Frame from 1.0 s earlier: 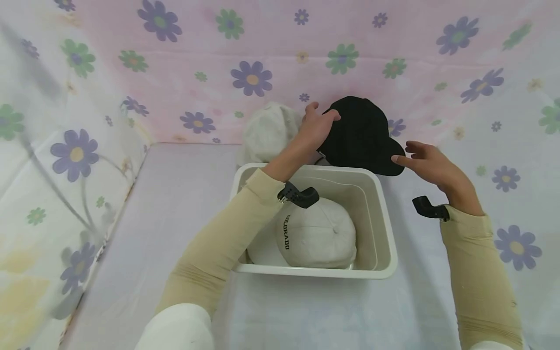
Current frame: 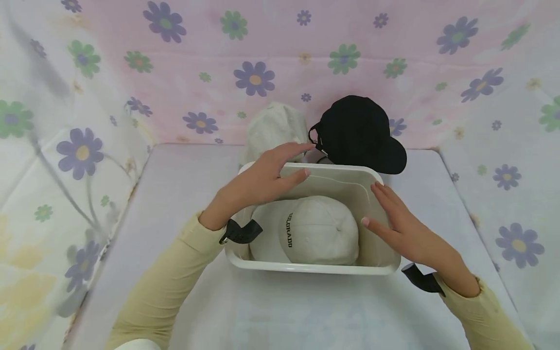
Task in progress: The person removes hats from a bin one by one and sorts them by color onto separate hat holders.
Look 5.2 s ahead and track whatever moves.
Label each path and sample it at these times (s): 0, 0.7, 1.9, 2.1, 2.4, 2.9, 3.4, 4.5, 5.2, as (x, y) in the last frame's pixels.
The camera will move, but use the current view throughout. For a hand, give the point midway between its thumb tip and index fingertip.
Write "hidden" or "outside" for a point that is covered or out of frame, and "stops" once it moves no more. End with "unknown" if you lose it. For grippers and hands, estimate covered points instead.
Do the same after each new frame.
white Colorado baseball cap: (310, 231) (310, 231) (316, 239) (315, 239) (315, 240) (315, 241) (318, 239) (319, 238) (327, 234)
left hand: (307, 159) (335, 182) (346, 213) (345, 219) (342, 221) (338, 226) (341, 220) (335, 223) (346, 217)
right hand: (361, 203) (361, 226) (363, 237) unknown

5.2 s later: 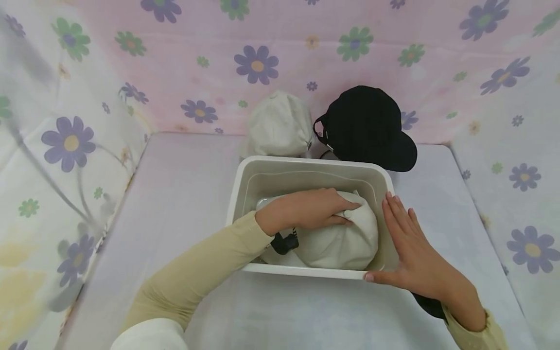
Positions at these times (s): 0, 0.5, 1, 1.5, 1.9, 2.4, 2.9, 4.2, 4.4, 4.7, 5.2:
white Colorado baseball cap: (331, 235) (341, 220) (329, 128) (303, 122) (294, 116) (285, 125) (285, 134) (273, 132) stops
left hand: (351, 218) (355, 181) (328, 77) (310, 85) (295, 79) (288, 86) (300, 103) (217, 117) (218, 130) (210, 132) (219, 141)
right hand: (368, 239) (368, 238) (368, 239) (369, 239) (369, 238) (369, 238) (369, 238) (366, 227) (345, 189) (313, 113) (299, 106)

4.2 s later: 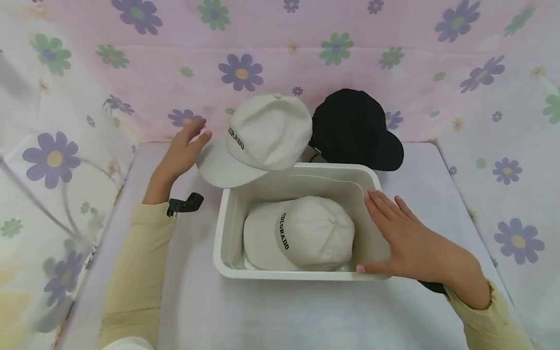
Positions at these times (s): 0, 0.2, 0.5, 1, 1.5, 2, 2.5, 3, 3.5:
white Colorado baseball cap: (260, 138) (260, 138) (259, 137) (259, 136) (256, 127) (259, 119) (254, 114) (259, 125) (260, 128)
left hand: (204, 125) (206, 138) (198, 140) (208, 149) (199, 134) (200, 126) (198, 125) (209, 140) (220, 147)
right hand: (354, 229) (332, 193) (298, 119) (285, 111) (286, 110) (289, 94) (290, 91) (277, 114) (277, 121)

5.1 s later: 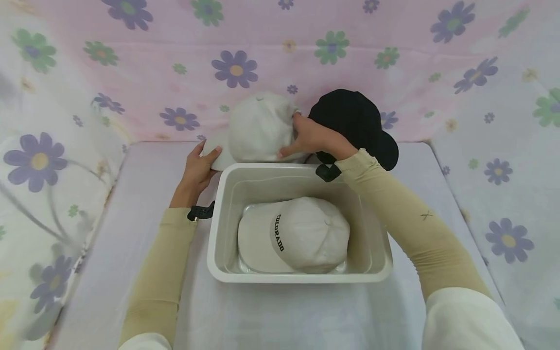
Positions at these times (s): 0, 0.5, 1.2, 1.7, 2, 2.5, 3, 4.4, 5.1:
left hand: (213, 143) (222, 151) (211, 160) (171, 122) (207, 114) (285, 136) (254, 191) (235, 212) unknown
right hand: (280, 134) (280, 129) (291, 134) (334, 170) (364, 206) (363, 222) (359, 224) (309, 212) (315, 227)

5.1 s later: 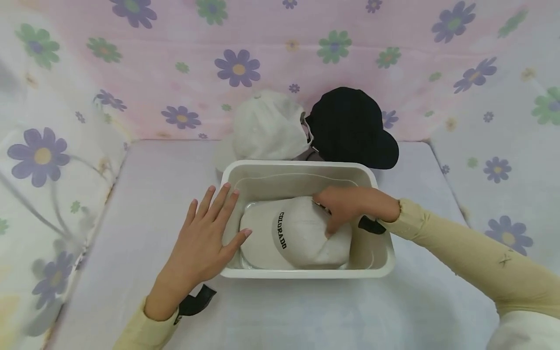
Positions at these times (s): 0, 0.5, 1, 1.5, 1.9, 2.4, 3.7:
white Colorado baseball cap: (297, 233) (298, 231) (298, 229) (296, 230) (297, 229) (306, 223) (285, 79)
right hand: (318, 225) (318, 219) (281, 200) (271, 209) (273, 209) (289, 191) (286, 36)

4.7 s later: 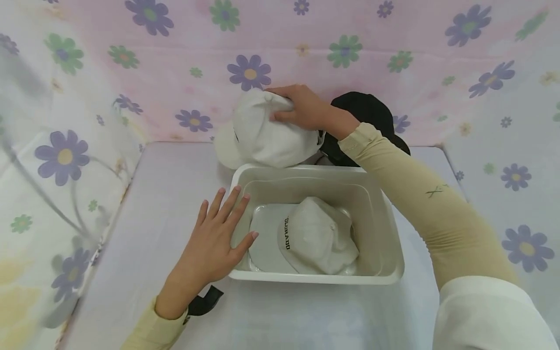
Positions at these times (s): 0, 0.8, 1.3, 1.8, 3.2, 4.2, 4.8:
left hand: (246, 215) (246, 217) (202, 153) (210, 135) (211, 156) (218, 143) (221, 147)
right hand: (260, 103) (262, 114) (271, 106) (299, 115) (292, 116) (285, 110) (284, 119)

